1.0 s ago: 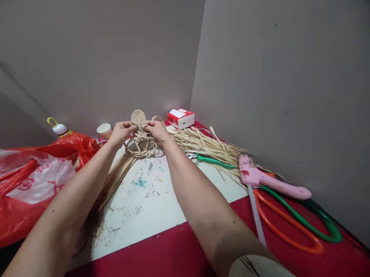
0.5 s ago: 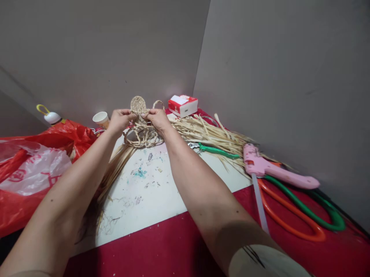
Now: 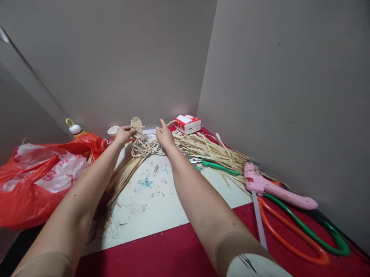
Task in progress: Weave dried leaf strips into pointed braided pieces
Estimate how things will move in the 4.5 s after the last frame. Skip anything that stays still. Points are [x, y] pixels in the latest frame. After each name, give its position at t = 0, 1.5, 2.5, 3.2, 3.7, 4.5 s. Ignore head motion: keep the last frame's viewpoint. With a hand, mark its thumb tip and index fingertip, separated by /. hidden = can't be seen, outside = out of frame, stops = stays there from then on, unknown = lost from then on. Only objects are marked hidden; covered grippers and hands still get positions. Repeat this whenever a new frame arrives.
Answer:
woven straw disc with braided cord: [142, 141] [140, 140] hidden [125, 143] stops
left hand: [137, 131]/[136, 131] [156, 154]/[156, 147] [139, 146]/[137, 147] [124, 167]/[119, 172] [118, 165]/[116, 166] [146, 135]/[142, 137]

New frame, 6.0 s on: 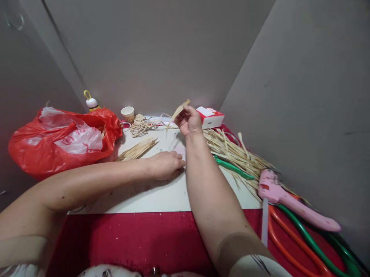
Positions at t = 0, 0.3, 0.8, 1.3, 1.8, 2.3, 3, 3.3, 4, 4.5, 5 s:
narrow dried leaf strip: [179, 112] [174, 111] [166, 120] [170, 118] [166, 127] [166, 132] [169, 132] [170, 135] [168, 134] [166, 126] [152, 121]
left hand: [178, 171]/[177, 173] [130, 181]/[127, 184] [171, 117]/[164, 118] [172, 116]/[169, 115] [167, 124]/[163, 122] [167, 129]/[163, 125] [172, 130]/[169, 129] [173, 132]/[168, 131] [173, 132]/[168, 133] [165, 124]/[161, 124] [154, 119]/[150, 120]
right hand: [185, 104]/[182, 110] [177, 106]/[179, 111] [167, 115]/[169, 116] [171, 111]/[172, 113] [174, 103]/[174, 105] [184, 114]/[183, 117] [171, 126]/[173, 128] [170, 129]/[173, 130] [170, 130]/[172, 132] [191, 126]/[192, 125] [232, 110]/[235, 112]

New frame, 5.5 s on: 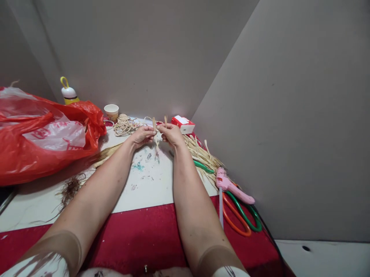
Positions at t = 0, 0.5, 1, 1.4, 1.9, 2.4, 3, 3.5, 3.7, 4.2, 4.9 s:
narrow dried leaf strip: [156, 135] [156, 136] [157, 137] [158, 137] [159, 137] [160, 134] [230, 98] [197, 111] [208, 126] hidden hidden
left hand: [157, 134]/[153, 132] [158, 136]/[155, 134] [160, 139]/[155, 137] [159, 137]/[155, 136] [158, 137]/[156, 136] [156, 128]/[154, 127] [142, 117]/[138, 117] [181, 119]/[179, 114] [186, 104]/[185, 104] [128, 143]/[124, 142] [114, 135]/[113, 133]
right hand: [156, 127]/[159, 128] [155, 131]/[159, 132] [154, 132]/[159, 133] [156, 133]/[161, 134] [156, 134]/[161, 134] [162, 129]/[164, 130] [227, 99]/[230, 102] [193, 117]/[196, 116] [207, 133]/[207, 133] [183, 106]/[187, 112] [119, 158]/[121, 158]

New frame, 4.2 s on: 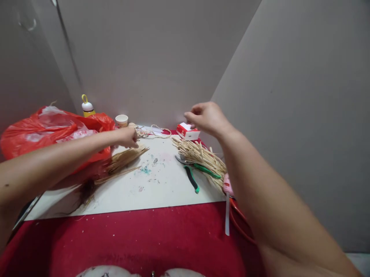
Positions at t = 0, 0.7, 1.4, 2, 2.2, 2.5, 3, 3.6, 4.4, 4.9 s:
narrow dried leaf strip: [119, 175] [114, 177] [151, 154] [151, 155] [151, 154] [151, 155] [151, 158] [124, 96] hidden hidden
left hand: [137, 148]/[134, 147] [125, 141]/[125, 139] [143, 120]/[140, 123] [157, 146]/[155, 149] [158, 143]/[155, 145] [155, 143]/[152, 143] [153, 146]/[152, 146] [118, 90]/[116, 90] [133, 140]/[130, 140] unknown
right hand: [186, 115]/[189, 120] [129, 162]/[131, 161] [149, 147]/[151, 149] [155, 141]/[155, 142] [155, 142]/[154, 144] [154, 143]/[152, 146] [154, 146]/[154, 150] [200, 121]/[202, 121] [208, 141]/[210, 141] [134, 139]/[132, 143]

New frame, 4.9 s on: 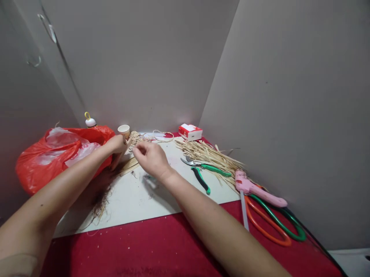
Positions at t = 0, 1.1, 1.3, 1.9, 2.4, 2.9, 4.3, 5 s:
wide dried corn husk: hidden [158, 153] [158, 154] [156, 154] [173, 165] [181, 172] [173, 165] [173, 168]
right hand: [136, 148]/[135, 152] [160, 146]/[160, 148] [160, 146]/[161, 149] [158, 145]/[158, 148] [176, 157]/[178, 160] [204, 213]/[195, 205] [197, 191]/[189, 187] [218, 219]/[213, 203]

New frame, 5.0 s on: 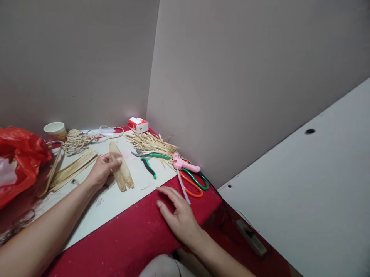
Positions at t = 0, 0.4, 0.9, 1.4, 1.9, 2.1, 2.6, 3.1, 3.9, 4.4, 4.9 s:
bunch of thin dried leaf strips: [151, 144] [151, 144] [145, 143] [140, 143] [137, 143] [136, 143] [118, 141] [127, 142] stops
green-handled pruning shears: [147, 158] [147, 158] [147, 158] [147, 158] [147, 158] [147, 158] [138, 154] stops
pink hot glue gun: [182, 163] [182, 163] [182, 163] [182, 163] [182, 163] [182, 163] [182, 163] [182, 163] [175, 161] [162, 153] [169, 157]
right hand: [160, 202]/[156, 190] [194, 190]/[186, 182] [153, 154]/[155, 137] [144, 154]/[145, 137] [142, 150]/[147, 143] [142, 150]/[143, 146] [125, 150]/[119, 139] [171, 149]/[171, 150] [183, 163]/[181, 163] [167, 153]/[168, 153] [174, 158]/[174, 159]

